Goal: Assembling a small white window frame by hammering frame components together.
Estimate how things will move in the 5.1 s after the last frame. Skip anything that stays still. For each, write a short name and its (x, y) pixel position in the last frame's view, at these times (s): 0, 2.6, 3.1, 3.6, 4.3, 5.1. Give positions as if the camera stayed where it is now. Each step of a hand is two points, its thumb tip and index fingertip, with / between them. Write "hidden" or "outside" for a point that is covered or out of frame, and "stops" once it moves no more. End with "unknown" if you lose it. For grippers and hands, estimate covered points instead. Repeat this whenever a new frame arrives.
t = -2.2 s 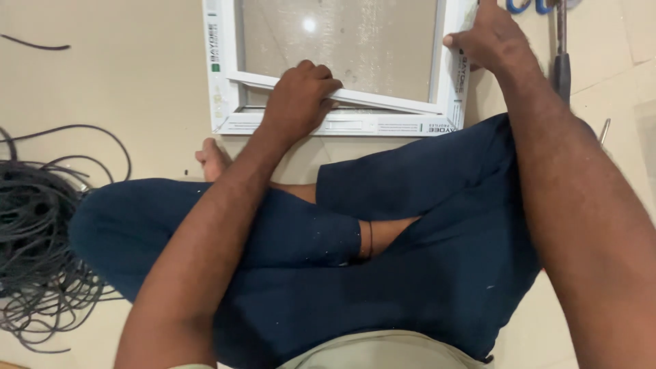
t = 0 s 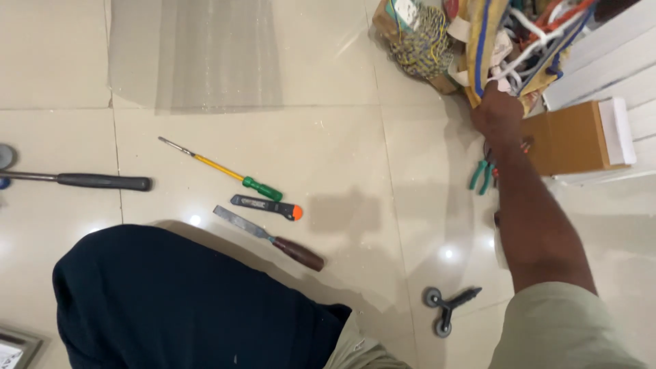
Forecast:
yellow tool bag with blue trim: (518, 46) (446, 98) (451, 101) (425, 81) (397, 69) (397, 69)
right hand: (475, 98)/(492, 89) (468, 73)/(464, 63) (460, 83)/(463, 71) (440, 77)/(449, 64) outside outside

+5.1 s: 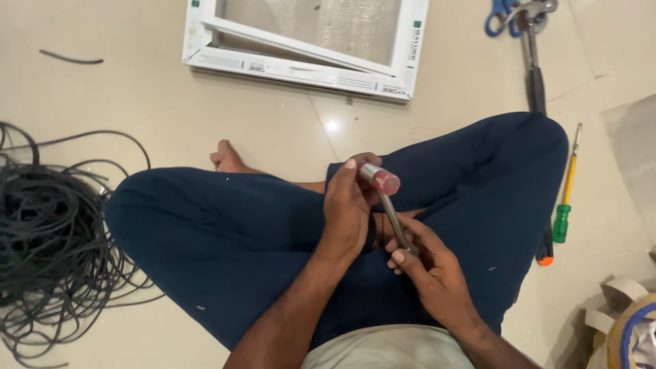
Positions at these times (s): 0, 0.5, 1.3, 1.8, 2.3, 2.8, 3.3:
white window frame: (305, 41) (305, 41) (336, 44) (350, 57) (349, 70) (350, 64) (360, 61)
white glazing bead strip: (299, 47) (299, 47) (306, 69) (323, 79) (325, 97) (327, 91) (339, 86)
red-tipped mallet: (394, 217) (388, 219) (494, 155) (446, 116) (466, 102) (460, 101) (471, 75)
left hand: (348, 162)/(378, 160) (375, 157)/(382, 173) (360, 107)/(371, 94) (366, 95)/(372, 94) (356, 101)/(362, 101) (361, 111)/(366, 101) (359, 114)/(364, 101)
right hand: (397, 254)/(393, 220) (392, 257)/(390, 216) (498, 214)/(504, 169) (468, 147)/(463, 114) (471, 139)/(470, 104) (476, 140)/(471, 112) (479, 116)/(482, 76)

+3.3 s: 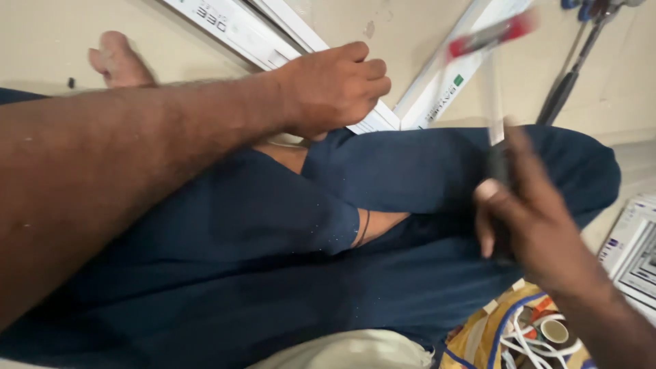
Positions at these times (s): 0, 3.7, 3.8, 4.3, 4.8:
white window frame: (354, 36) outside outside outside (337, 8)
white glazing bead strip: (308, 37) outside outside outside outside
red-tipped mallet: (496, 123) hidden outside (490, 100) (546, 76)
left hand: (329, 115)/(341, 99) (406, 87)/(413, 81) (388, 81)/(402, 65) (354, 96)/(369, 53) (356, 93)/(374, 54)

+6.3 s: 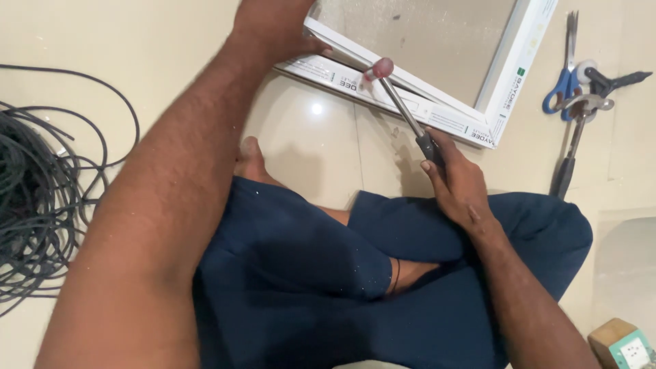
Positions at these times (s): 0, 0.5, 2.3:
white glazing bead strip: (390, 72) (390, 65) (402, 60)
red-tipped mallet: (408, 118) (427, 108) (425, 125)
left hand: (325, 51)/(316, 1) (332, 63)/(325, 4) (338, 34)/(334, 7)
right hand: (423, 163)/(431, 127) (438, 154)/(441, 122) (432, 166)/(441, 140)

